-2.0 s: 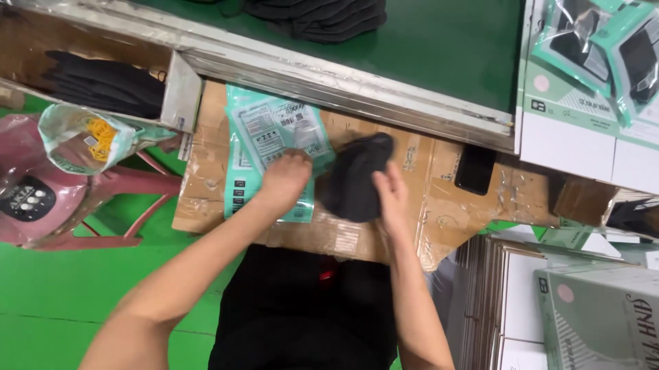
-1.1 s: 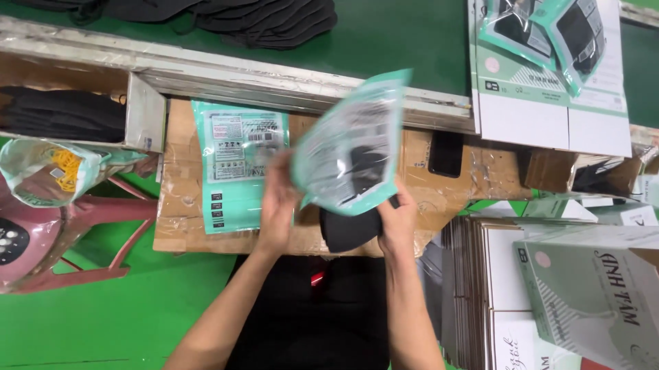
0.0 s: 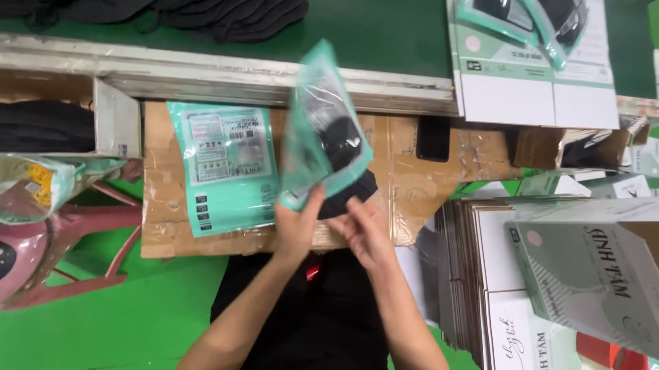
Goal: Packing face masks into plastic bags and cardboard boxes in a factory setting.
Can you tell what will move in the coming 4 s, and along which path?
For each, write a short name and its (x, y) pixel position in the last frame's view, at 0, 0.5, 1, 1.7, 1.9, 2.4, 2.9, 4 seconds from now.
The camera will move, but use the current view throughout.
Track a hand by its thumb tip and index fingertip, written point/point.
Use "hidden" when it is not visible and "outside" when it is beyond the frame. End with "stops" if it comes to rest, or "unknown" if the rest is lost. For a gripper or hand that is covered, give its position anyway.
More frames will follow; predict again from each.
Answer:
stack of black face masks: (345, 170) (348, 209) (354, 239) (359, 222) (353, 211) (360, 191) (388, 146) hidden
teal plastic mask bag: (322, 132) (351, 200) (375, 228) (372, 204) (364, 194) (387, 182) (407, 135) hidden
bunch of filled teal mask packs: (561, 23) (561, 23) (561, 23) (561, 23) (561, 23) (600, 16) (604, 1) outside
left hand: (326, 194)/(323, 185) (354, 220)/(356, 189) (336, 197)/(339, 200) (351, 202)/(359, 189) (334, 187)/(341, 179) (368, 192)/(364, 165) (384, 157)/(378, 113) (501, 155)/(522, 130)
right hand: (359, 202)/(352, 197) (365, 210)/(381, 197) (428, 197)/(431, 200) (393, 189)/(396, 194) (383, 180)/(388, 184) (540, 19)/outside (576, 39)/outside outside

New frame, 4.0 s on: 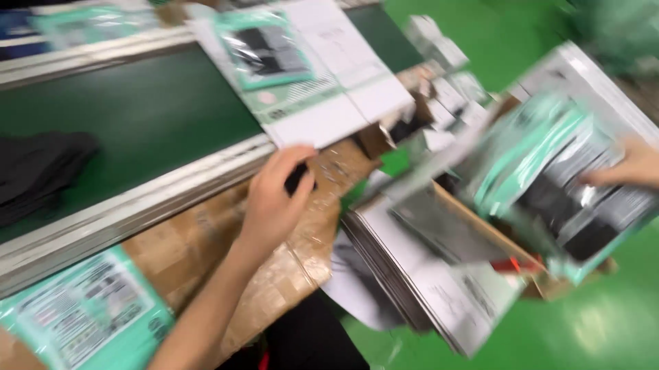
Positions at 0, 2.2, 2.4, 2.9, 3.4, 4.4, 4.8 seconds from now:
stack of black face masks: (41, 175) (217, 213) (98, 346) outside (109, 305) (226, 241) (172, 300)
teal plastic mask bag: hidden hidden hidden hidden hidden (70, 330) (5, 349)
left hand: (308, 171)/(307, 145) (161, 246)/(147, 218) outside outside (142, 359)/(90, 338) (109, 354)/(103, 347) outside
right hand: (564, 183)/(561, 182) (302, 265)/(310, 218) (143, 350)/(112, 312) outside (148, 310)/(127, 290) (234, 238)/(226, 225) (183, 283)/(179, 273)

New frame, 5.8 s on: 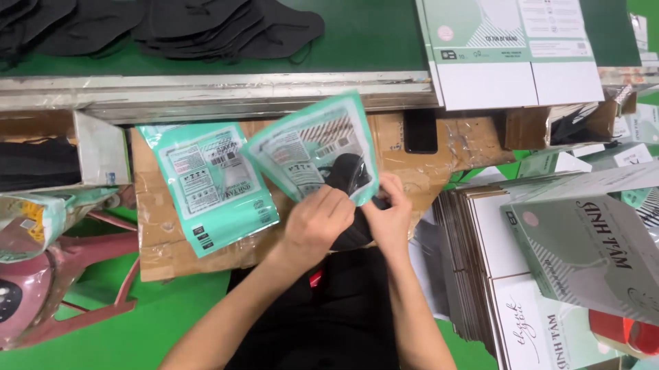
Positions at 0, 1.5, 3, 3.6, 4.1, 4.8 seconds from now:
stack of empty teal mask bags: (209, 185) (209, 185) (209, 185) (209, 185) (231, 179) (233, 241)
stack of black face masks: (352, 200) (345, 234) (407, 190) outside hidden hidden
teal plastic mask bag: (314, 149) (360, 224) (449, 200) outside hidden hidden
left hand: (349, 210)/(344, 204) (325, 193)/(327, 193) (424, 196)/(413, 150) (401, 249)/(403, 202) (202, 202)/(192, 189) (217, 247)/(210, 230)
right hand: (358, 196)/(368, 184) (417, 191)/(416, 188) (510, 219)/(502, 196) outside (477, 205)/(465, 177) (148, 178)/(137, 173)

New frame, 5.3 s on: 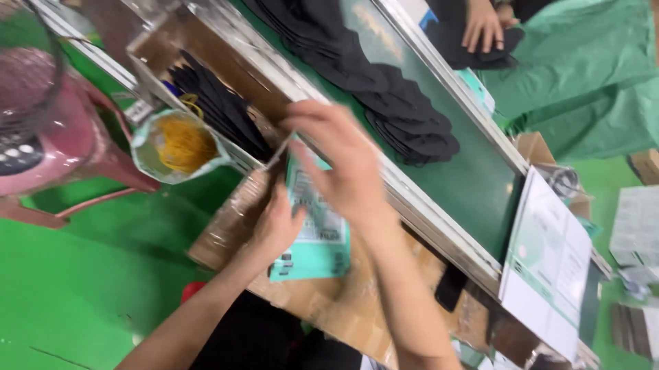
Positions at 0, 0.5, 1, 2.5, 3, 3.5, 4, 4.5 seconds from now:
stack of empty teal mask bags: (314, 218) (362, 188) stops
stack of black face masks: (407, 118) (427, 105) (481, 144) (428, 243) (349, 227) (382, 253) (397, 225) (452, 258)
teal plastic mask bag: hidden hidden hidden hidden (335, 170) (384, 206) (375, 180) (460, 262)
left hand: (302, 209)/(289, 181) (379, 74)/(385, 65) (435, 144)/(469, 115) (414, 262)/(417, 220) (341, 209)/(343, 204) (395, 255)/(399, 250) (391, 236)/(385, 224) (475, 264)/(482, 247)
right hand: (300, 150)/(298, 128) (491, 144)/(482, 141) (498, 163)/(530, 133) (417, 262)/(417, 256) (373, 226)/(372, 216) (393, 250)/(401, 244) (402, 259)/(404, 251) (442, 275)/(456, 263)

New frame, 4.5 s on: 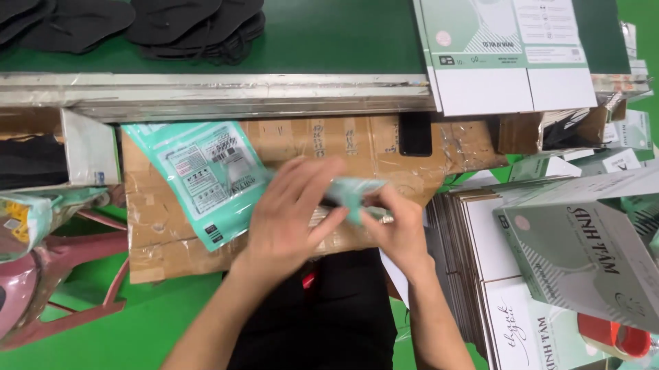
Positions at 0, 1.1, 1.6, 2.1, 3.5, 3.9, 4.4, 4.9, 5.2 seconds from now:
stack of black face masks: (335, 197) (367, 228) hidden hidden hidden hidden hidden hidden hidden
teal plastic mask bag: (350, 193) (379, 215) hidden hidden hidden hidden hidden hidden hidden
stack of black face masks: (198, 28) (198, 28) (209, 8) (320, 48) (350, 184) (278, 205) (296, 209) (312, 194) (325, 160)
teal plastic mask bag: hidden hidden hidden hidden hidden (202, 166) (266, 172) (272, 165) (302, 167)
left hand: (342, 202)/(341, 177) (365, 197)/(363, 190) outside (287, 51)/(296, 35) (324, 215)/(310, 176) (222, 212)/(224, 203) (267, 223)/(269, 213) (287, 210)/(288, 199) (327, 240)/(331, 231)
right hand: (359, 206)/(367, 186) (391, 210)/(392, 195) unknown

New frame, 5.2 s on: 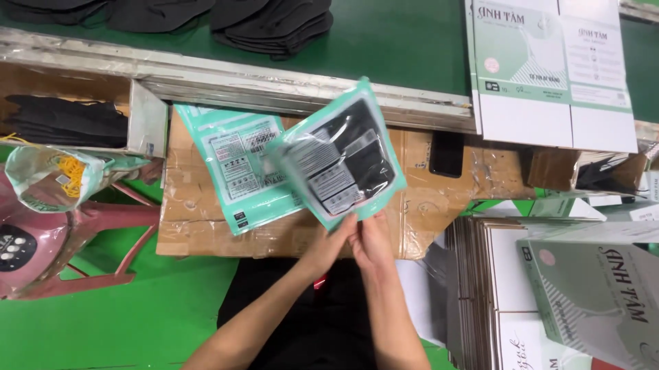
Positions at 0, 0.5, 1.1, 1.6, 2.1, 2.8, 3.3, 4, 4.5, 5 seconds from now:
stack of black face masks: (360, 152) (343, 213) (351, 232) (363, 183) (370, 172) stops
teal plastic mask bag: (338, 156) (357, 204) (370, 224) (374, 192) (389, 177) stops
printed white and green cardboard box: (595, 288) (595, 288) (595, 288) (595, 288) outside outside outside outside outside outside
strip of clear tape: hidden hidden hidden hidden hidden hidden hidden outside (635, 208) (650, 333)
left hand: (356, 224)/(360, 218) (347, 192)/(351, 180) (364, 189)/(367, 181) (434, 195)/(438, 156) outside outside outside (642, 319)/outside (642, 298)/outside (638, 299)/outside
right hand: (359, 200)/(355, 196) (407, 199)/(417, 186) (417, 196)/(412, 192) (554, 323)/(577, 313) outside outside outside outside outside/(657, 184) outside

